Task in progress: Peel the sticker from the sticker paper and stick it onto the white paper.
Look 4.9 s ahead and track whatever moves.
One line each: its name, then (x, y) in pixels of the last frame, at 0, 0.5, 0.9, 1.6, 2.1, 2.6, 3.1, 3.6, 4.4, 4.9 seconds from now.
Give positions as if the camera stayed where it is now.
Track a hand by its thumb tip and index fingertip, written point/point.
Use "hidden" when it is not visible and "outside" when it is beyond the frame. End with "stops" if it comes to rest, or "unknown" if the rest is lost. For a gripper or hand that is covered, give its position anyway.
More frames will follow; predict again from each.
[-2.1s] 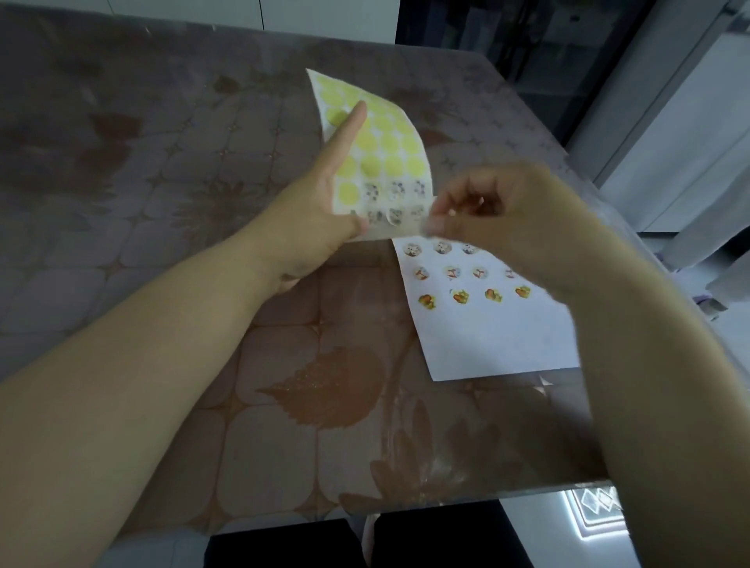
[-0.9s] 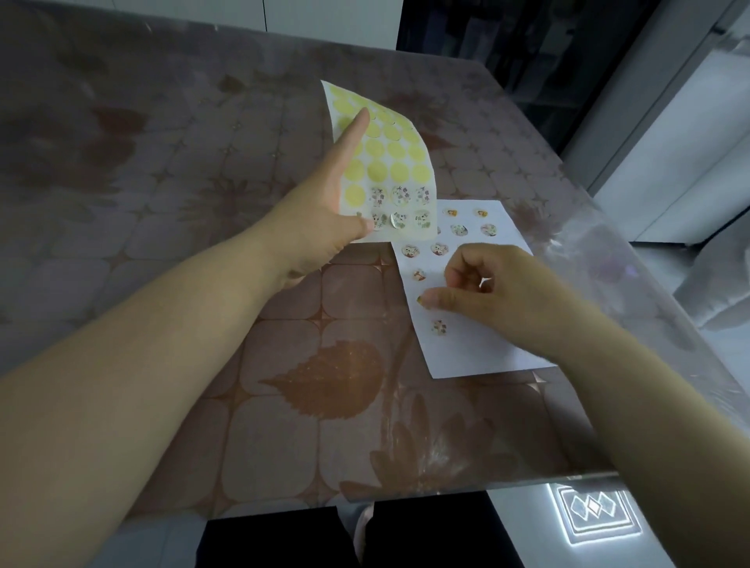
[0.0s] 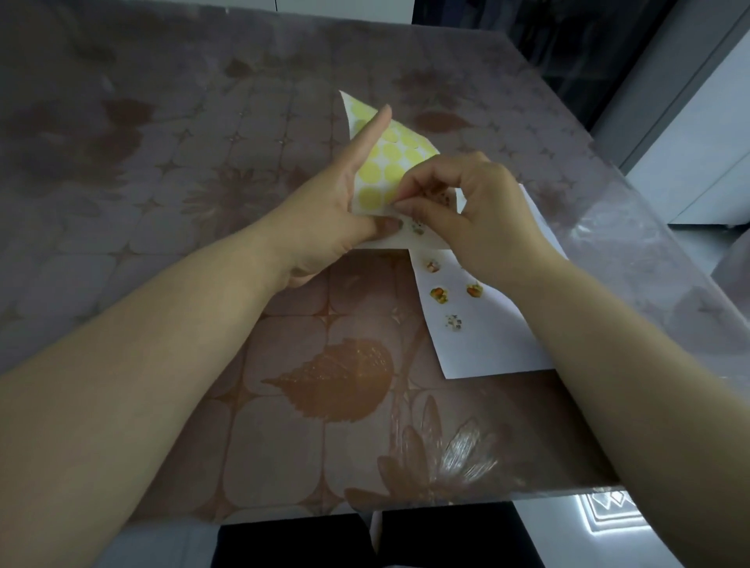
sticker backing sheet with yellow circles: (388, 171) (387, 170) (391, 162) (393, 169) (398, 170) (404, 158) (390, 168) (398, 183) (393, 177) (397, 184)
round pink flower sticker: (396, 205) (395, 193) (390, 201) (497, 314) (488, 319) stops
round pink flower sticker: (415, 184) (415, 184) (415, 184) (415, 184) (415, 184) (415, 184) (418, 187) (445, 172) (536, 308) (523, 315)
left hand: (401, 230)/(395, 114) (404, 223)/(392, 100) (404, 216)/(387, 106) (399, 216)/(386, 99) (396, 220)/(398, 103) (396, 225)/(399, 101) (421, 215)/(401, 103) (407, 216)/(430, 162) (398, 219)/(424, 176) (403, 220)/(428, 174)
right hand: (399, 199)/(394, 203) (397, 186)/(396, 190) (389, 194)/(399, 190) (485, 318)/(487, 307) (469, 320)/(495, 263) (422, 213)/(438, 189) (423, 183)/(420, 172) (453, 163)/(444, 166) (525, 305)/(518, 296) (505, 310)/(516, 281)

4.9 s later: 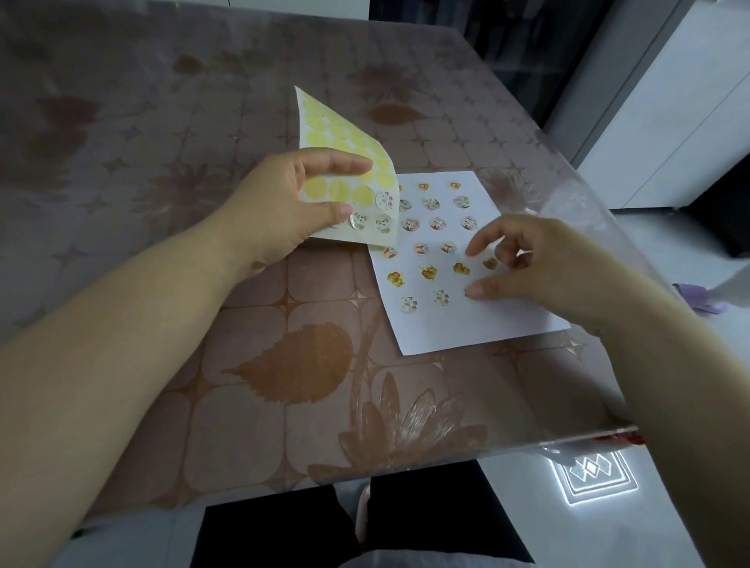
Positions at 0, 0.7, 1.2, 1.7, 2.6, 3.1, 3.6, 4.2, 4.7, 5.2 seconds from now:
sticker backing sheet with yellow circles: (348, 173) (344, 164) (347, 183) (347, 180) (337, 159) (343, 172) (343, 166) (344, 168) (346, 171) (351, 171)
round pink flower sticker: (386, 200) (392, 179) (421, 188) (509, 291) hidden hidden hidden hidden hidden hidden
round green leaf sticker: hidden hidden hidden hidden hidden (346, 195) (407, 283) (414, 333) stops
left hand: (357, 209)/(378, 163) (356, 203)/(371, 146) (352, 211)/(371, 170) (345, 203)/(376, 168) (345, 197)/(356, 114) (341, 231)/(376, 165) (327, 215)/(364, 155) (321, 219)/(360, 163) (320, 221)/(362, 164) (321, 224)/(367, 162)
right hand: (459, 290)/(467, 262) (386, 181)/(383, 158) (415, 184)/(421, 187) (497, 290)/(500, 268) (336, 201)/(345, 175) (352, 187)/(345, 188) (409, 292)/(401, 284) (416, 333)/(413, 330) (420, 346)/(403, 340) (403, 334)/(448, 301)

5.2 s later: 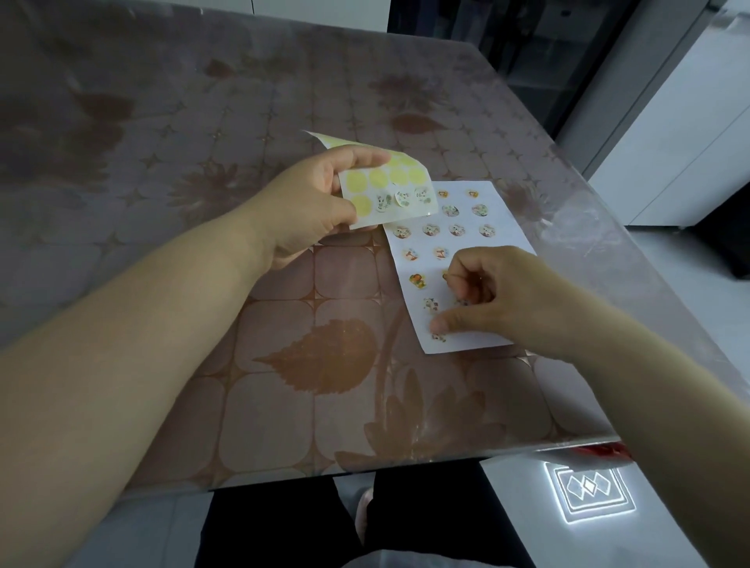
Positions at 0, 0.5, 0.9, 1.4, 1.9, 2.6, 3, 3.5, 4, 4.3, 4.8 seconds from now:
sticker backing sheet with yellow circles: (379, 176) (383, 175) (383, 183) (383, 187) (387, 187) (397, 192) (388, 199) (381, 187) (381, 192) (383, 194) (387, 189)
round green leaf sticker: (384, 200) (384, 200) (395, 212) (476, 330) stops
round green leaf sticker: (402, 198) (402, 198) (402, 198) (402, 198) (402, 198) (424, 227) (430, 217) (495, 268) (505, 326) (507, 326) (501, 328)
left hand: (347, 225)/(394, 168) (369, 223)/(396, 133) (378, 191)/(399, 141) (371, 203)/(402, 140) (374, 208)/(404, 145) (390, 209)/(419, 137) (396, 234)/(429, 186) (386, 217)/(416, 172) (383, 224)/(412, 182) (383, 225)/(414, 185) (388, 219)/(419, 177)
right hand: (424, 333)/(469, 303) (400, 201)/(404, 179) (395, 208)/(392, 208) (463, 332)/(460, 289) (461, 337)/(504, 296) (410, 228)/(425, 219) (429, 210)/(428, 224) (503, 269)/(500, 273) (512, 328)/(501, 328) (526, 330)/(496, 327) (488, 330)/(505, 295)

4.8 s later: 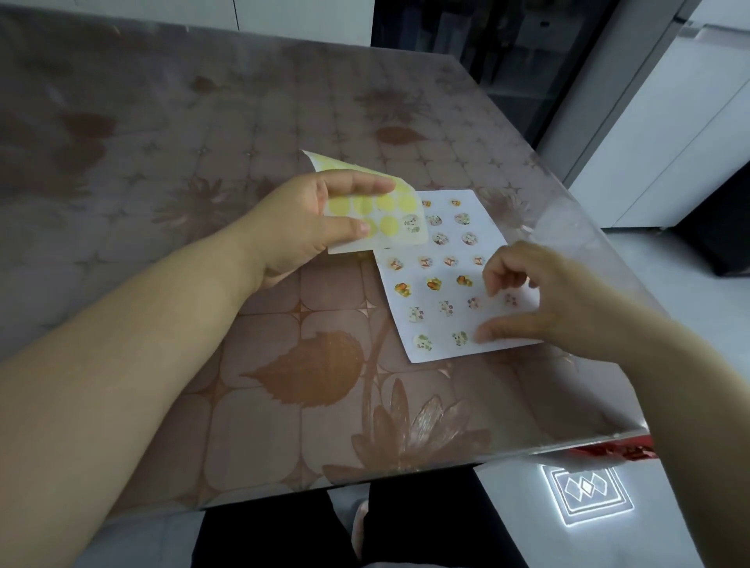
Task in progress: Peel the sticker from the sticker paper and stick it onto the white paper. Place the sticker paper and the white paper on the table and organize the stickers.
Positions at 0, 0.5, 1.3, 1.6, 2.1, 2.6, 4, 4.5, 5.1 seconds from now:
sticker backing sheet with yellow circles: (369, 201) (373, 203) (355, 191) (327, 156) (319, 176) (319, 251) (328, 264) (334, 312) (334, 312)
round green leaf sticker: (411, 223) (414, 234) (533, 317) (530, 323) (522, 327) stops
left hand: (371, 230)/(400, 189) (380, 232)/(404, 203) (355, 174)/(380, 172) (320, 158)/(324, 97) (304, 178)/(317, 105) (311, 252)/(316, 185) (343, 270)/(365, 253) unknown
right hand: (472, 337)/(488, 302) (414, 232)/(412, 227) (519, 313)/(521, 310) (511, 312)/(516, 314) (505, 324)/(527, 274) (515, 306)/(537, 255) (487, 305)/(485, 275) unknown

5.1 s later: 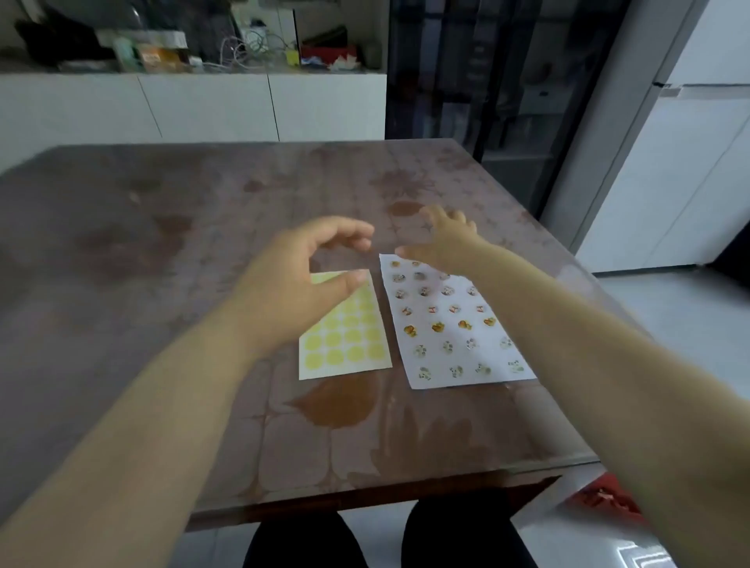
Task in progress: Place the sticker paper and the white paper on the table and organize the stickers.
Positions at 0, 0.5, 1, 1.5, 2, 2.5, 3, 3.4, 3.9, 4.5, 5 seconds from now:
left hand: (371, 271)/(381, 230) (409, 290)/(395, 249) (410, 300)/(393, 262) (409, 299)/(398, 259) (409, 299)/(407, 268) (410, 301)/(381, 244) (409, 300)/(394, 255) (408, 300)/(404, 268) (407, 299)/(402, 268) (403, 301)/(393, 265) (403, 301)/(393, 267)
right hand: (394, 252)/(419, 211) (387, 254)/(420, 207) (404, 261)/(433, 215) (433, 257)/(464, 217) (456, 259)/(485, 222) (404, 248)/(429, 206) (414, 267)/(444, 219) (424, 271)/(457, 225) (436, 261)/(470, 224) (458, 265)/(491, 223) (395, 278)/(423, 224)

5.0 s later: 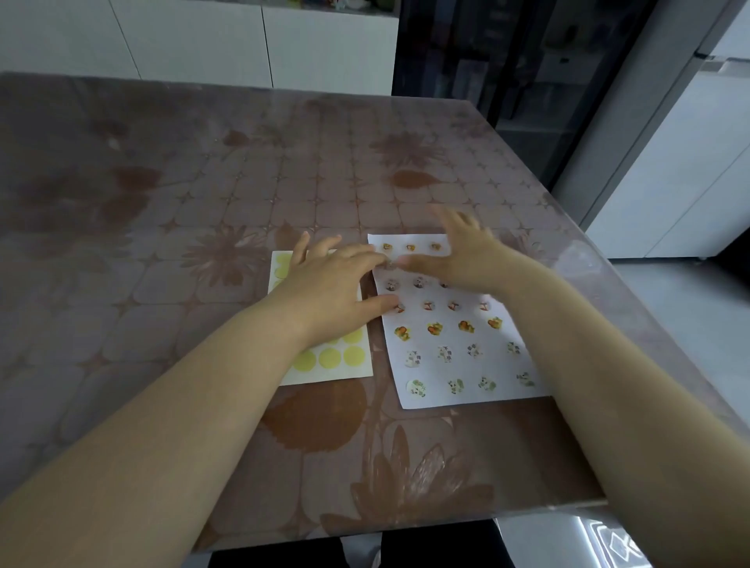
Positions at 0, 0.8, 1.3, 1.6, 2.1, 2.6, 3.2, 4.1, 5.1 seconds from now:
left hand: (401, 293)/(392, 250) (398, 293)/(389, 250) (395, 284)/(385, 245) (395, 285)/(387, 249) (381, 277)/(394, 247) (401, 300)/(395, 253) (409, 311)/(395, 252) (387, 285)/(392, 232) (411, 318)/(398, 244)
right hand: (393, 264)/(431, 201) (434, 272)/(473, 202) (458, 257)/(498, 205) (458, 270)/(493, 209) (382, 300)/(411, 209) (416, 299)/(440, 216) (466, 295)/(487, 210) (397, 311)/(412, 221) (454, 308)/(459, 222)

